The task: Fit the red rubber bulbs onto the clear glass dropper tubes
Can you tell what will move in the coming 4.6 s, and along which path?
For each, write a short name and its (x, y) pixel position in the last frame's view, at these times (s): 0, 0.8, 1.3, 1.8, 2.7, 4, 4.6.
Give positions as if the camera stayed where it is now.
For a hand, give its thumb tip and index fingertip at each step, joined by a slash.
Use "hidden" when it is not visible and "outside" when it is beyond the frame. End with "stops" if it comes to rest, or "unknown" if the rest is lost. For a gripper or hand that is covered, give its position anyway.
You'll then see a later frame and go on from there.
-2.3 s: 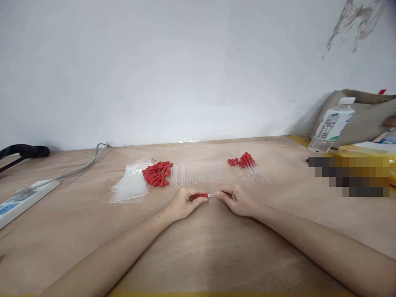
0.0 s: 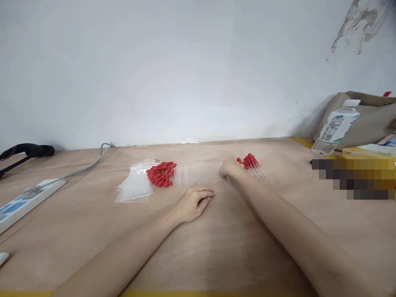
clear glass dropper tube: (222, 172) (231, 183) (230, 183) (226, 190) (223, 192) (222, 197) (220, 198)
left hand: (211, 198)/(219, 197) (162, 174)/(158, 174) (161, 173)/(159, 174) (210, 195)/(213, 189) (213, 192)/(216, 193) (215, 201)/(215, 200) (216, 201)/(217, 202)
right hand: (223, 172)/(227, 164) (237, 188)/(229, 184) (236, 188)/(229, 185) (232, 194)/(226, 191) (228, 197)/(220, 193) (229, 197)/(225, 200) (223, 198)/(225, 205)

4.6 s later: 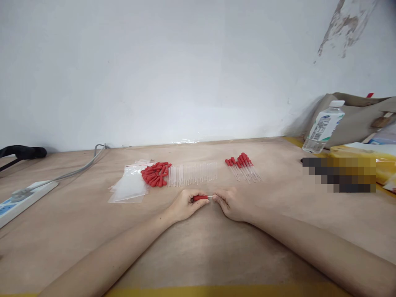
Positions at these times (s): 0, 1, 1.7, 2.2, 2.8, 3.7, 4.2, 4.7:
clear glass dropper tube: (213, 196) (241, 169) hidden hidden hidden hidden hidden hidden
red rubber bulb: (200, 197) (236, 160) hidden hidden hidden hidden hidden hidden
clear glass dropper tube: hidden hidden (217, 173) (219, 170) (223, 174) (223, 182) stops
red rubber bulb: hidden hidden hidden hidden hidden hidden (161, 173) (182, 171)
left hand: (208, 200)/(209, 201) (204, 197)/(207, 197) (204, 197)/(207, 196) (203, 197)/(207, 197) (203, 197)/(207, 197) (166, 172)/(167, 172) (166, 173)/(166, 175) (183, 173)/(182, 171)
right hand: (215, 196)/(218, 204) (241, 165)/(246, 171) (218, 168)/(222, 172) (220, 168)/(223, 171) (228, 178)/(229, 178) (232, 185)/(226, 183) (232, 185)/(226, 184) (233, 184)/(229, 184)

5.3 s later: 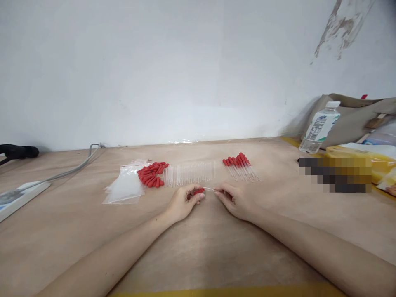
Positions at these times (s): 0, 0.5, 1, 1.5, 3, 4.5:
clear glass dropper tube: (212, 190) (211, 193) (212, 195) (213, 196) (240, 167) hidden
red rubber bulb: (199, 191) (198, 192) (200, 197) (200, 197) (233, 159) hidden
left hand: (205, 195)/(205, 195) (203, 194)/(205, 197) (206, 199)/(209, 197) (206, 199)/(208, 200) (207, 202)/(210, 196) (175, 172)/(172, 174)
right hand: (218, 193)/(214, 195) (218, 196)/(215, 199) (220, 196)/(213, 197) (221, 196)/(219, 199) (239, 166)/(242, 173) (229, 183)/(231, 186)

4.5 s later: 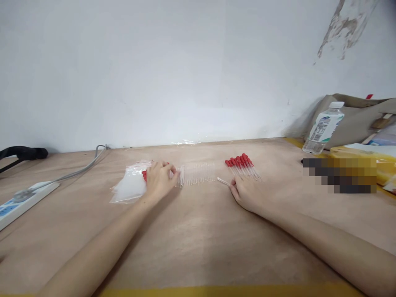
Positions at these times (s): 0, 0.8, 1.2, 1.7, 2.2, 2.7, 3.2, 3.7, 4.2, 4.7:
clear glass dropper tube: (224, 181) (225, 182) (222, 184) (217, 190) (213, 194) (213, 197) (215, 194) (214, 198) (214, 201) (230, 175)
red rubber bulb: hidden hidden (198, 195) (198, 191) (200, 191) (200, 197) (201, 196) (201, 200) (202, 202) (223, 166)
left hand: (178, 173)/(176, 175) (166, 164)/(164, 167) (198, 193)/(197, 194) (202, 193)/(204, 192) (205, 194)/(205, 196) (207, 200)/(209, 201) (207, 200)/(208, 197) (208, 203)/(209, 204) (209, 204)/(211, 204) (200, 200)/(203, 189)
right hand: (232, 184)/(234, 187) (233, 184)/(233, 187) (232, 185)/(229, 186) (226, 192)/(221, 192) (220, 199)/(217, 201) (221, 197)/(218, 201) (223, 195)/(221, 196) (220, 199)/(217, 202) (216, 199)/(215, 204) (232, 179)/(231, 183)

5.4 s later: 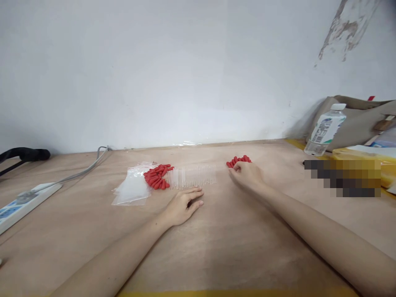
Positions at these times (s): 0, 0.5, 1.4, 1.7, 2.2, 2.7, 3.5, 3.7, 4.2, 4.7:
clear glass dropper tube: hidden (216, 174) (233, 184) (231, 184) (222, 186) (215, 193) (215, 195) (216, 197) (217, 194) (217, 198)
red rubber bulb: hidden hidden hidden (163, 182) (197, 192) (202, 193) (204, 194) (204, 198) (204, 195) (205, 200)
left hand: (202, 202)/(206, 193) (202, 202)/(206, 193) (167, 186)/(165, 180) (168, 183)/(166, 182) (205, 196)/(203, 194) (209, 197)/(208, 194) (207, 196)/(211, 197) (207, 198)/(211, 201) (210, 198)/(212, 196) (211, 201)/(213, 203)
right hand: (232, 169)/(235, 174) (217, 173)/(218, 171) (237, 187)/(233, 186) (237, 188)/(233, 187) (230, 191)/(224, 189) (222, 198)/(217, 195) (222, 198)/(216, 198) (223, 197)/(215, 197) (226, 196)/(221, 195) (225, 197)/(220, 199)

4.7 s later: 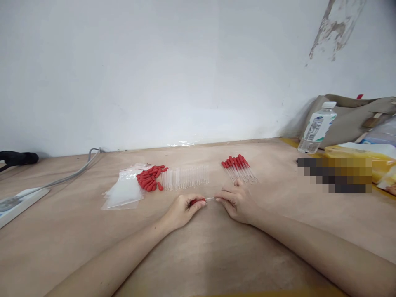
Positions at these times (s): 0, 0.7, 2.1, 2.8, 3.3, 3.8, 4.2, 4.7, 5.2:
clear glass dropper tube: (212, 199) (212, 205) (234, 170) hidden hidden hidden hidden hidden hidden
red rubber bulb: (199, 201) (200, 207) (228, 163) hidden hidden hidden hidden hidden hidden
clear glass dropper tube: hidden hidden hidden (208, 174) (224, 175) (225, 182) (220, 187) (215, 190) (213, 195)
red rubber bulb: hidden hidden (160, 186) (160, 186) (161, 186) (181, 180) (201, 197) (198, 192) (200, 194)
left hand: (205, 202)/(207, 204) (207, 208)/(210, 209) (202, 206)/(206, 196) (198, 202)/(201, 197) (158, 188)/(160, 188) (179, 186)/(183, 185) (200, 202)/(200, 189) (202, 193)/(203, 193) (204, 195)/(206, 196)
right hand: (219, 197)/(215, 200) (214, 202)/(216, 213) (233, 166)/(237, 171) (209, 173)/(210, 167) (229, 177)/(223, 174) (230, 186)/(225, 185) (227, 190)/(223, 190) (220, 196)/(216, 193) (217, 200)/(210, 199)

